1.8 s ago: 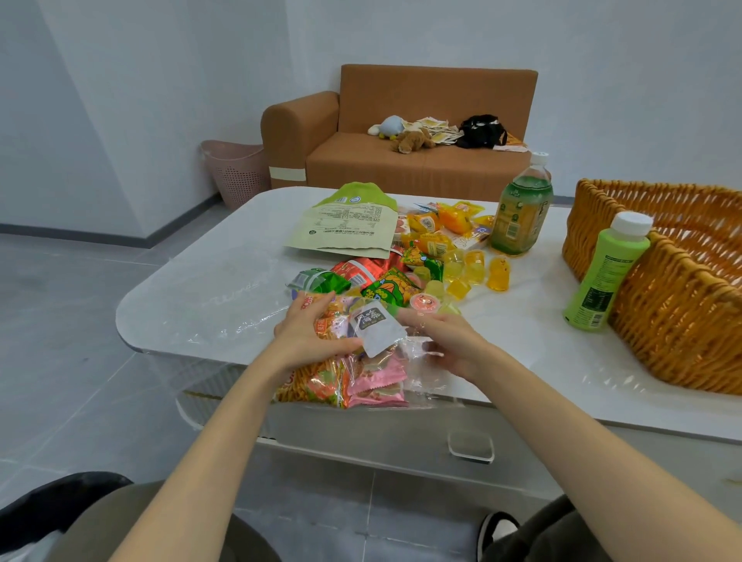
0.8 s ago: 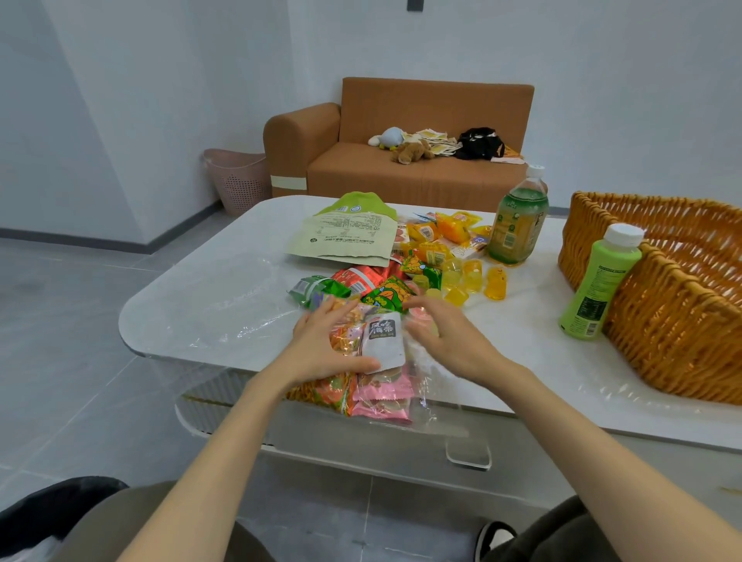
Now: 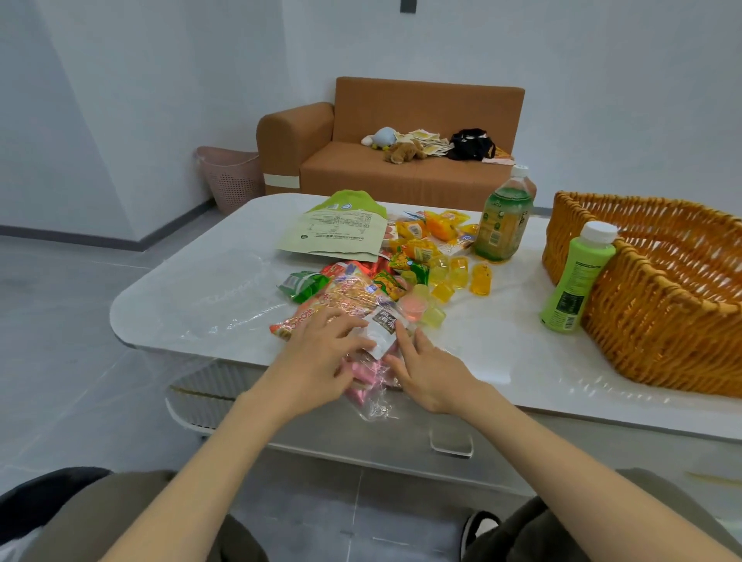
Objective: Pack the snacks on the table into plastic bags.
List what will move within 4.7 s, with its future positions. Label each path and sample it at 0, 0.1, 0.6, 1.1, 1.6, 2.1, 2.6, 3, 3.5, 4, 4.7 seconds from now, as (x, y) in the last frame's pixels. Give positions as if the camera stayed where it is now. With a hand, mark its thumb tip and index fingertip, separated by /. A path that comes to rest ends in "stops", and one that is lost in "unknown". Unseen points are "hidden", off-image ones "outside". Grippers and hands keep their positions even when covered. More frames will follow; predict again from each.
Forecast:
clear bag filled with pink and orange snacks: (348, 324) (343, 327) (339, 339) (339, 346) (458, 293) (510, 323) (479, 334) (476, 336) stops
left hand: (349, 360)/(373, 333) (326, 393)/(368, 336) (363, 406)/(377, 362) (307, 362)/(339, 324) (432, 259)/(444, 246) (476, 332)/(508, 309) (438, 372)/(458, 351) (415, 379)/(437, 372) (417, 357)/(412, 362) (433, 352)/(404, 367) (440, 357)/(406, 358)
right hand: (386, 356)/(396, 318) (382, 355)/(392, 319) (435, 378)/(385, 339) (386, 347)/(366, 330) (514, 271)/(509, 257) (557, 338)/(546, 334) (501, 389)/(489, 380) (523, 392)/(501, 386) (519, 362)/(523, 395) (521, 380)/(504, 338) (496, 413)/(491, 364)

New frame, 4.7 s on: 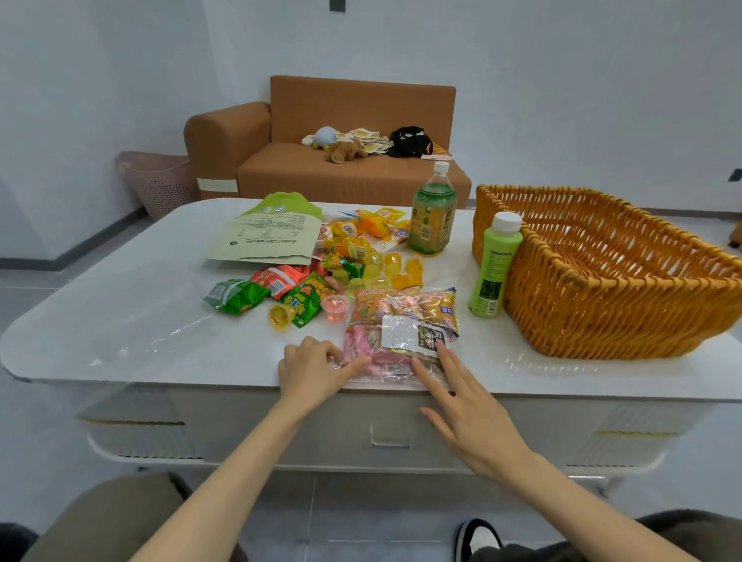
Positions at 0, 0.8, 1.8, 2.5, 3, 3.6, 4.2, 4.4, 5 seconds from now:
clear bag filled with pink and orange snacks: (400, 333) (398, 332) (395, 329) (397, 331) (407, 351) (459, 328) (646, 160) (681, 115) (584, 209)
left hand: (370, 354)/(340, 358) (381, 308)/(376, 286) (383, 332)/(389, 303) (363, 432)/(375, 345) (356, 407)/(374, 359) (427, 272)/(440, 272) (659, 34)/(622, 32) (569, 79)/(554, 63) (526, 191)/(520, 184)
right hand: (423, 402)/(418, 355) (429, 327)/(422, 312) (410, 314)/(412, 284) (413, 397)/(398, 338) (436, 404)/(407, 361) (500, 302)/(477, 280) (674, 110)/(685, 85) (720, 57)/(737, 37) (598, 176)/(611, 173)

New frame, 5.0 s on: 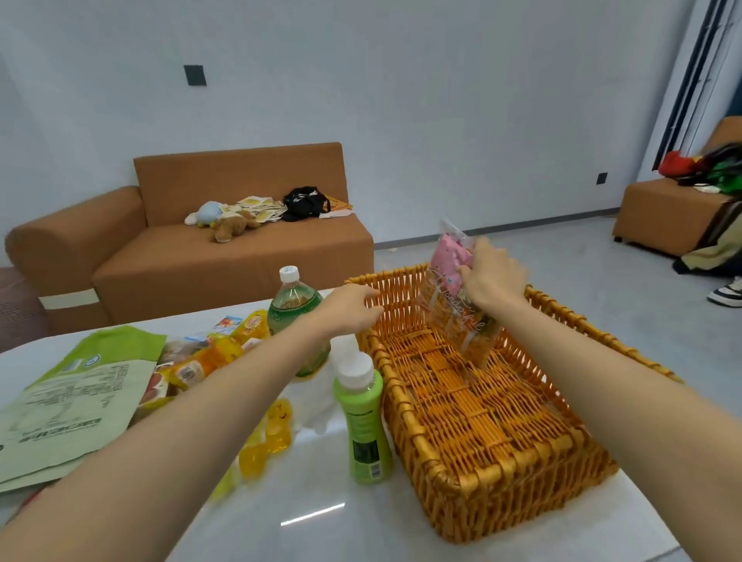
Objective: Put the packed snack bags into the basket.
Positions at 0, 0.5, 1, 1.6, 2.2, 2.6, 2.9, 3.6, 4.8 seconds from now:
clear bag filled with pink and orange snacks: (460, 301) (470, 313) (489, 307) (485, 299) stops
green and orange snack packet: (77, 561) (77, 561) (77, 561) (77, 561) (77, 561) (77, 561) (77, 561) (64, 554) outside
left hand: (384, 303)/(381, 286) (399, 324)/(381, 292) (400, 321)/(385, 294) (348, 280)/(356, 258) (34, 491)/(68, 391) outside outside outside outside
right hand: (464, 263)/(477, 257) (483, 266)/(486, 248) (451, 353)/(446, 295) (430, 281)/(416, 262) (188, 511)/(161, 477) outside outside outside outside

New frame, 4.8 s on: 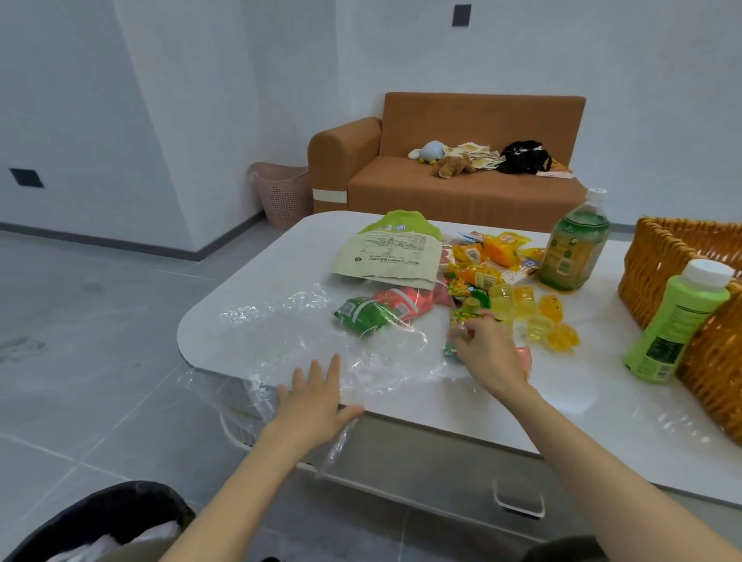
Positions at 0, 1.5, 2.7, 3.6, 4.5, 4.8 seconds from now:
clear plastic zip bag: (336, 359) (401, 414) (413, 364) (449, 376) (434, 371) (431, 378)
green and orange snack packet: (461, 328) (486, 339) stops
left hand: (361, 403)/(335, 351) (439, 384)/(433, 350) (315, 361)/(361, 329) (391, 354)/(406, 338) (377, 292)/(396, 283) (362, 283)/(371, 275)
right hand: (455, 335)/(456, 345) (457, 362)/(450, 351) (509, 397)/(513, 406) (464, 340)/(444, 339) (403, 390)/(415, 328) (401, 390)/(411, 330)

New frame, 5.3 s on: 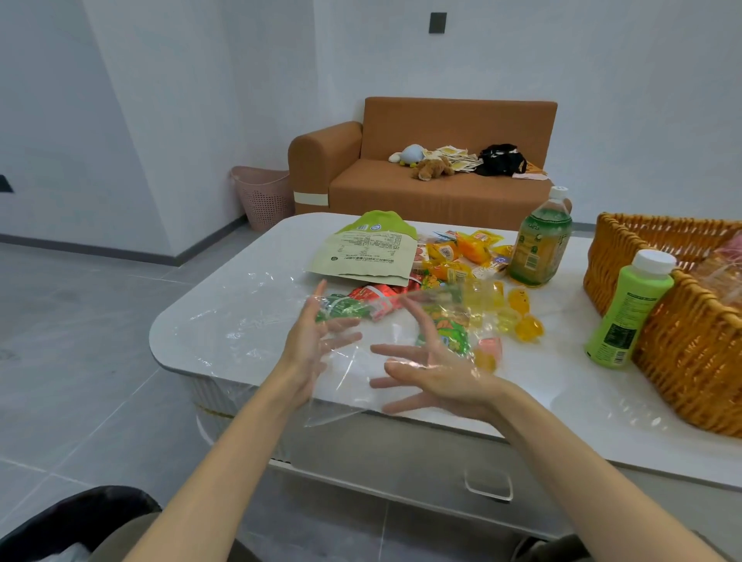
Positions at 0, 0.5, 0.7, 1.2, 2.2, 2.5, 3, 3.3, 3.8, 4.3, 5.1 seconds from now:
clear plastic zip bag: (394, 353) (341, 393) (336, 418) (326, 421) (356, 355) (405, 363) (413, 358) (412, 361) (414, 357) (343, 408) (341, 431)
green and orange snack packet: (444, 331) (444, 331) (431, 326) (414, 335) (427, 355) (384, 378) (387, 358) (372, 382) (371, 381) (272, 397) (273, 395)
green and orange snack packet: (342, 308) (342, 308) (342, 308) (342, 308) (342, 308) (342, 308) (342, 308) (342, 308) (342, 308) (342, 308) (325, 309)
left hand: (315, 291)/(325, 277) (277, 298)/(278, 298) (284, 308)/(287, 311) (280, 315)/(300, 342) (294, 292)/(306, 293) (331, 289)/(340, 281) (357, 305)/(360, 323) (369, 325)/(375, 334) (361, 321)/(369, 323) (286, 334)/(291, 335) (309, 346)/(310, 342)
right hand: (381, 369)/(396, 295) (453, 313)/(455, 294) (416, 337)/(419, 324) (406, 348)/(443, 317) (427, 350)/(427, 332) (393, 361)/(384, 357) (399, 348)/(390, 345) (382, 365)/(374, 361) (380, 364)/(369, 365) (422, 302)/(430, 303) (327, 321)/(334, 298)

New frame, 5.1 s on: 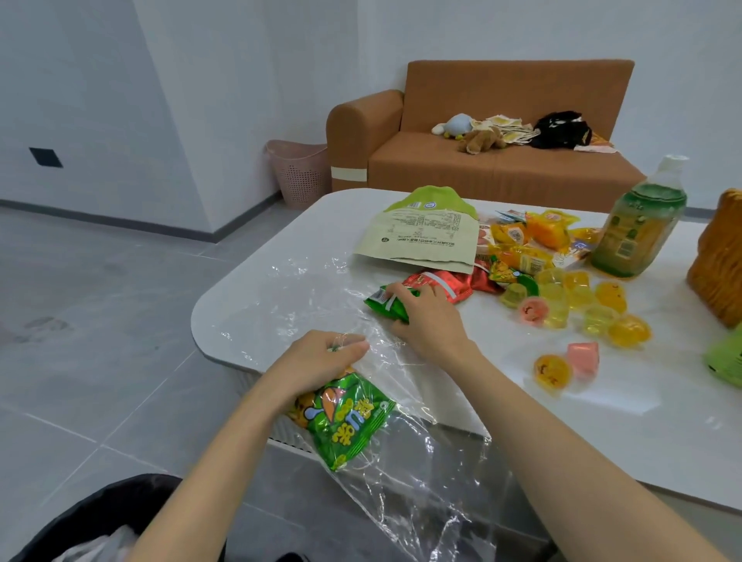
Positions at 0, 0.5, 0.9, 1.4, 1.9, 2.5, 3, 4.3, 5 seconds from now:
clear plastic zip bag: (406, 446) (443, 471) (445, 498) (439, 496) (431, 489) (441, 465) (423, 336) (511, 390) (395, 393)
green and orange snack packet: (341, 415) (356, 432) (352, 452) (349, 448) (336, 439) (341, 424) (349, 360) (438, 412) (321, 390)
green and orange snack packet: (392, 302) (480, 305) (480, 371) (486, 351) (485, 350) (512, 299) (563, 336) (460, 341) (343, 329)
left hand: (369, 344)/(367, 337) (391, 358)/(393, 352) (396, 378)/(396, 373) (395, 371)/(393, 371) (377, 360)/(383, 354) (385, 357)/(376, 328) (334, 278)/(344, 276) (459, 336)/(450, 337) (348, 324)/(337, 326)
right hand: (384, 312)/(390, 286) (486, 283)/(484, 299) (469, 344)/(467, 309) (462, 356)/(459, 314) (463, 371)/(494, 301) (502, 299)/(516, 288) (550, 305)/(564, 293) (462, 337)/(455, 360) (485, 294)/(475, 280)

